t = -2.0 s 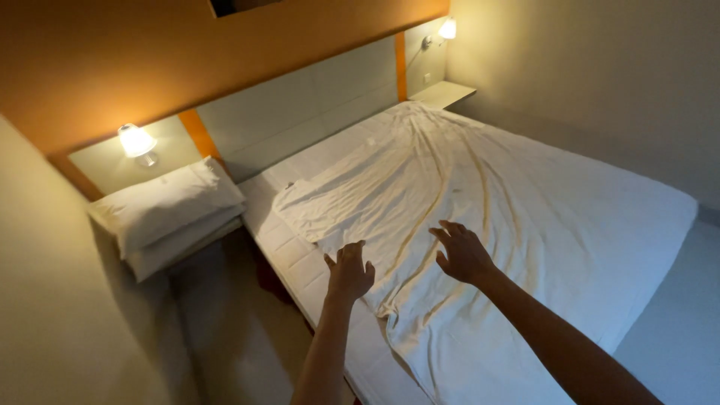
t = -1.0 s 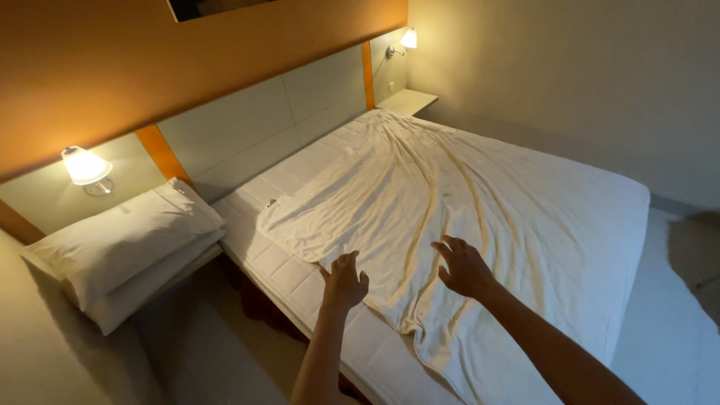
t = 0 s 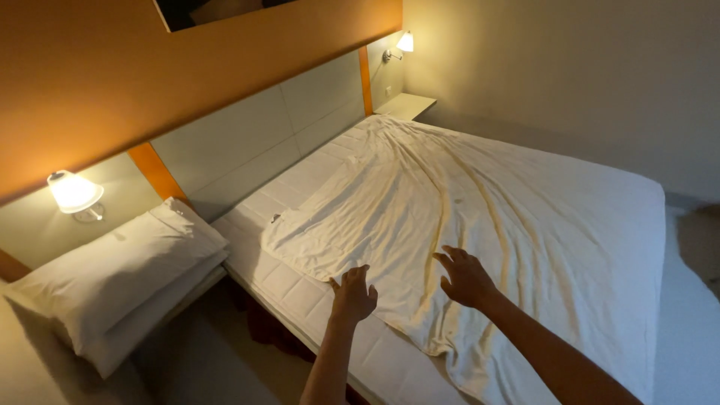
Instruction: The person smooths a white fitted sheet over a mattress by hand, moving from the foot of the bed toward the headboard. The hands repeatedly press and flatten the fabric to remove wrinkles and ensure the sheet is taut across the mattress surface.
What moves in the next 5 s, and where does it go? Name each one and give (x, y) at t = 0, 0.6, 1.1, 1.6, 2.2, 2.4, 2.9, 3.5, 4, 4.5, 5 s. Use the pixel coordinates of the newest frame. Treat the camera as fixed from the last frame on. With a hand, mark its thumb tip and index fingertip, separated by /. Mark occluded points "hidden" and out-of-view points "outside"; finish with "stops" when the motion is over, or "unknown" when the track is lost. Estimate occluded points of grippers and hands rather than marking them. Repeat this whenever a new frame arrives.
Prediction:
left hand: (372, 288)/(365, 267) (327, 271)/(325, 250) (320, 250)/(317, 232) (316, 237)/(315, 221) (280, 226)/(283, 210) (279, 224)/(281, 208) (277, 209)/(278, 194) (286, 199)/(288, 186) (269, 187)/(275, 175) (274, 188)/(279, 175) (280, 198)/(283, 183)
right hand: (443, 280)/(437, 254) (385, 269)/(381, 243) (382, 241)/(379, 220) (369, 228)/(368, 208) (322, 224)/(323, 203) (321, 221)/(321, 201) (322, 201)/(321, 182) (323, 194)/(324, 176) (291, 190)/(295, 174) (293, 186)/(297, 170) (291, 186)/(299, 164)

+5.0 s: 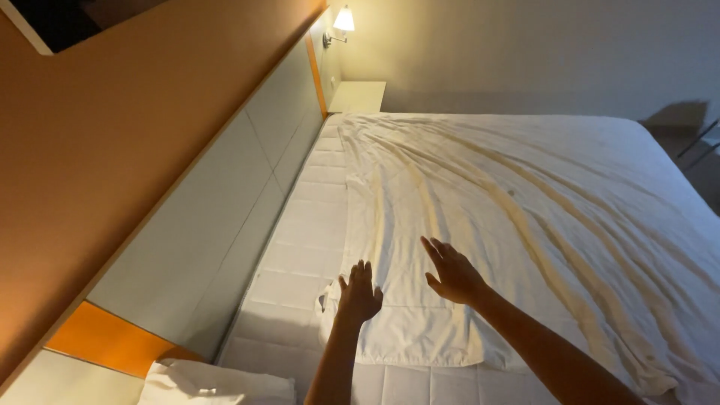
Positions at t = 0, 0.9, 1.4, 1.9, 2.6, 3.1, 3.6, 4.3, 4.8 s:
left hand: (377, 291)/(366, 264) (362, 316)/(347, 280) (373, 331)/(355, 300) (372, 324)/(359, 297) (373, 316)/(358, 294) (372, 315)/(358, 293) (370, 314)/(358, 295) (357, 321)/(355, 305) (343, 323)/(344, 307)
right hand: (427, 276)/(424, 238) (379, 294)/(383, 258) (380, 314)/(383, 285) (376, 323)/(372, 296) (377, 312)/(379, 292) (377, 308)/(378, 288) (376, 311)/(378, 292) (362, 321)/(366, 298) (352, 323)/(357, 299)

